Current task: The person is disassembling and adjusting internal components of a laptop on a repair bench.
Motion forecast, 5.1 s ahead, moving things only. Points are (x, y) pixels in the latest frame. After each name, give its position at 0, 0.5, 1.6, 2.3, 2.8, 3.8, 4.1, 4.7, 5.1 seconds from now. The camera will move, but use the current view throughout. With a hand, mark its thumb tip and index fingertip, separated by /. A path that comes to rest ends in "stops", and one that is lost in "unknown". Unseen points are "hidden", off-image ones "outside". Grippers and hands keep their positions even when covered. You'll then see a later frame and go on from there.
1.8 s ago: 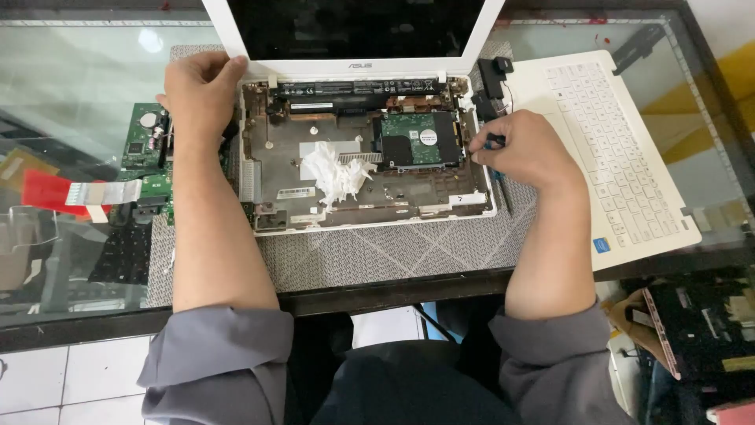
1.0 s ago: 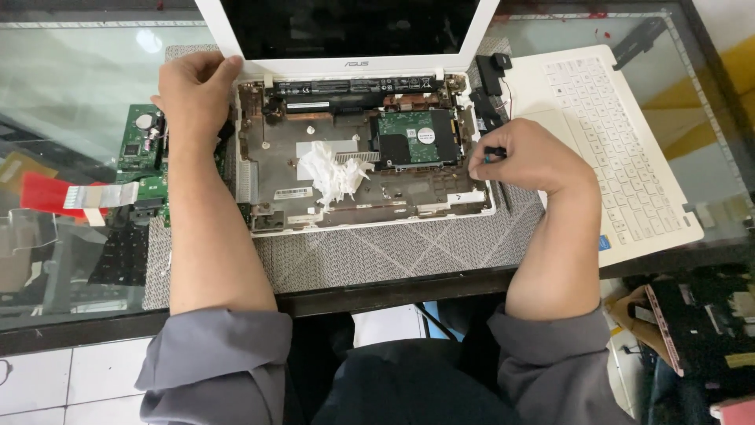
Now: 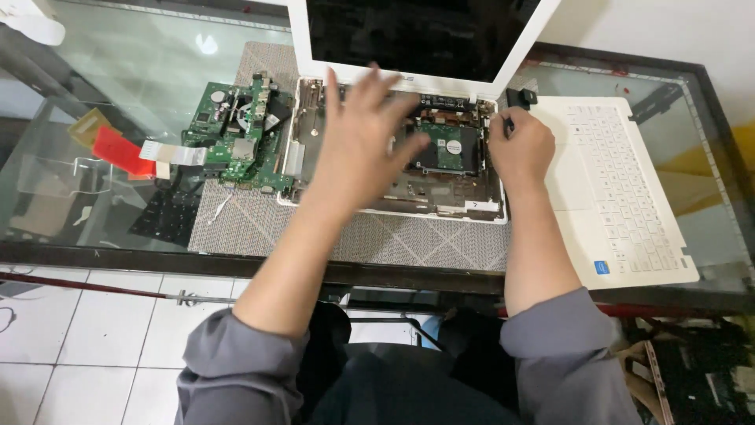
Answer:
small black brush: (508, 125) (522, 150) (509, 208) stops
green motherboard with ribbon cable: (236, 132) (236, 132) (236, 132) (236, 132) (218, 120) (219, 107) stops
left hand: (426, 139)/(420, 98) (360, 230)/(361, 215) (331, 209)/(333, 209) (326, 210)/(325, 196) (262, 189)/(267, 159) (237, 183)/(246, 153) (308, 206)/(285, 164) (329, 211)/(294, 172) (332, 214)/(295, 175)
right hand: (499, 116)/(495, 125) (506, 143)/(509, 148) (500, 202)/(504, 220) (497, 195)/(504, 212) (489, 195)/(501, 209) (491, 195)/(505, 206) (493, 193)/(503, 207) (497, 195)/(503, 205) (497, 197)/(502, 207)

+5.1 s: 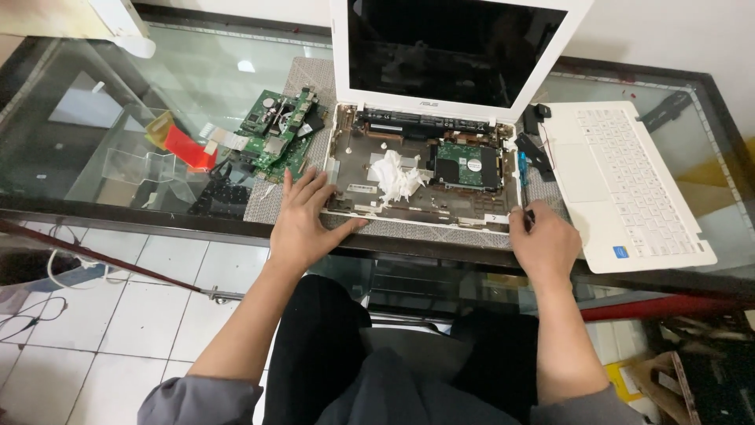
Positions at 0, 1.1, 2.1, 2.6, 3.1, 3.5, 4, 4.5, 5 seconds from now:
small black brush: (528, 218) (548, 212) (548, 212) (539, 215) (535, 223) stops
crumpled white tissue: (399, 177) (399, 177) (399, 177) (399, 177) (399, 177) (392, 172) (531, 176) (540, 194) (541, 191)
left hand: (368, 223)/(337, 188) (363, 212)/(331, 184) (360, 209)/(328, 186) (359, 209)/(327, 185) (357, 210)/(328, 186) (356, 211)/(328, 187) stops
right hand: (518, 212)/(523, 222) (544, 211)/(537, 203) (539, 212)/(544, 201) (532, 209)/(536, 196) (434, 200)/(439, 183) (402, 184)/(396, 181) (549, 184)/(538, 175) (544, 203)/(540, 198) (531, 189)/(526, 180)

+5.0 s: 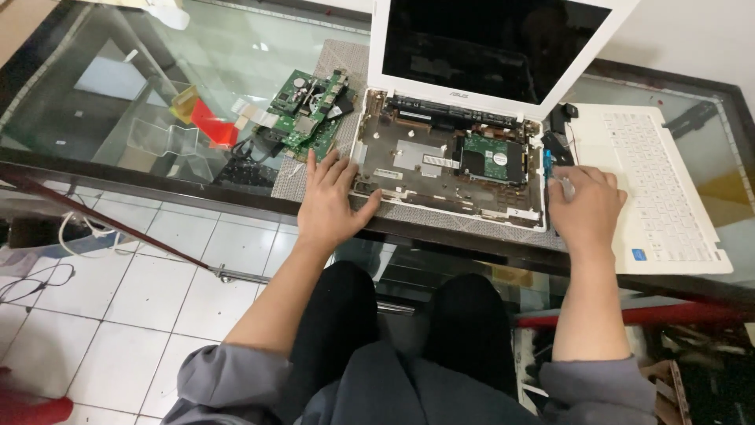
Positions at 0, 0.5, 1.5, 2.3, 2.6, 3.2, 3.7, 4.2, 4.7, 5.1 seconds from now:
small black brush: (558, 217) (558, 217) (558, 208) (573, 195) (574, 196) (572, 194) (573, 195) (573, 194) (568, 191) (567, 167)
crumpled white tissue: (566, 187) (598, 186) (608, 183) stops
left hand: (379, 192)/(358, 167) (380, 191)/(359, 168) (370, 188)/(356, 167) (407, 212)/(403, 196) (415, 206)/(407, 201) (416, 206)/(406, 203) (416, 208)/(405, 204) (398, 133)/(392, 124) (383, 40)/(368, 23) (377, 27)/(368, 59)
right hand: (556, 183)/(552, 175) (609, 190)/(592, 180) (566, 220)/(561, 197) (577, 188)/(581, 198) (576, 189)/(577, 195) (573, 190)/(571, 189) (574, 188)/(572, 190) (574, 189)/(570, 189) (570, 189)/(570, 191) (568, 166)/(567, 165)

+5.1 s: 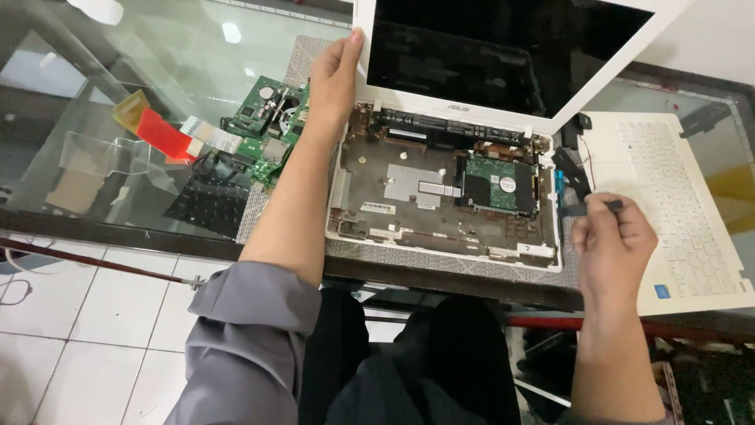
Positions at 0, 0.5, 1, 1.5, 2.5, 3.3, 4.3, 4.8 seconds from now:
small black brush: (590, 208) (524, 110) (527, 119) (516, 123) (541, 112) (461, 134) (478, 127) (494, 123)
right hand: (589, 202)/(588, 202) (529, 101)/(524, 107) (530, 111)/(523, 118) (520, 115)/(512, 121) (547, 105)/(543, 108) (460, 137)/(456, 131) (478, 126)/(472, 121) (491, 122)/(489, 115)

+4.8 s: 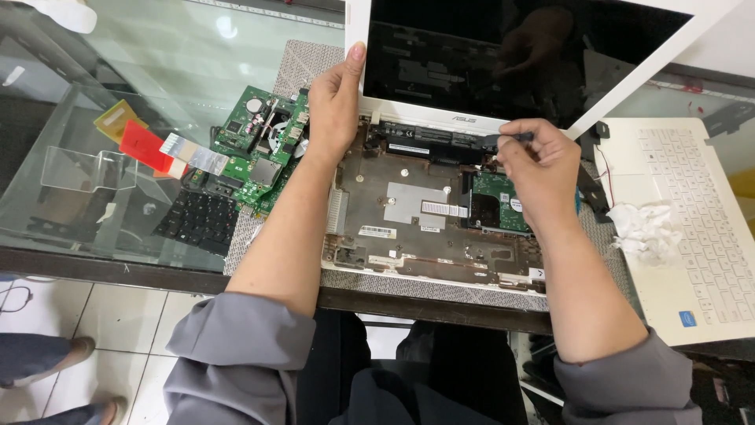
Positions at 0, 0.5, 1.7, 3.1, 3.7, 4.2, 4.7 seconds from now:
small black brush: (504, 139) (479, 159) (514, 141) (479, 198) (513, 147) (485, 160) (527, 143)
right hand: (500, 139)/(498, 131) (472, 165)/(465, 161) (503, 137)/(500, 132) (470, 210)/(462, 204) (508, 150)/(503, 144) (482, 163)/(477, 158) (518, 142)/(511, 140)

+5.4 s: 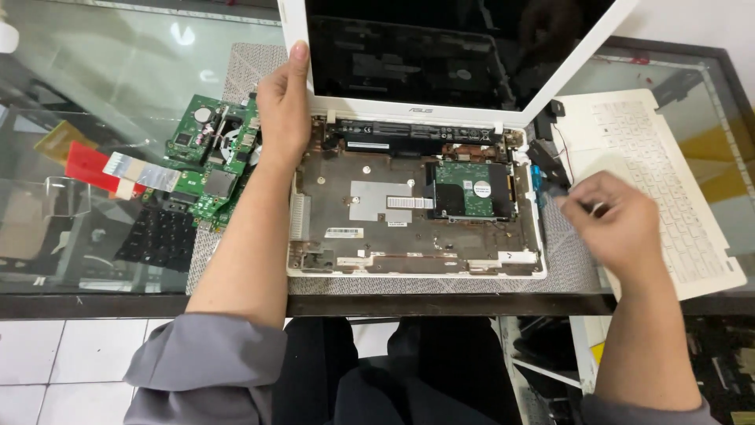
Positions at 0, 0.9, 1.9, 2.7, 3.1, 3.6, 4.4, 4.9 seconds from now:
small black brush: (574, 201) (551, 212) stops
black speaker module with wires: (546, 144) (571, 141) (596, 111) (586, 124) (560, 121) (563, 118) (550, 111) (549, 117)
right hand: (562, 204)/(565, 206) (597, 150)/(590, 155) (633, 86)/(644, 77) (568, 151)/(581, 121) (546, 134)/(548, 110) (566, 123)/(568, 101) (546, 138)/(549, 144) (568, 134)/(557, 141)

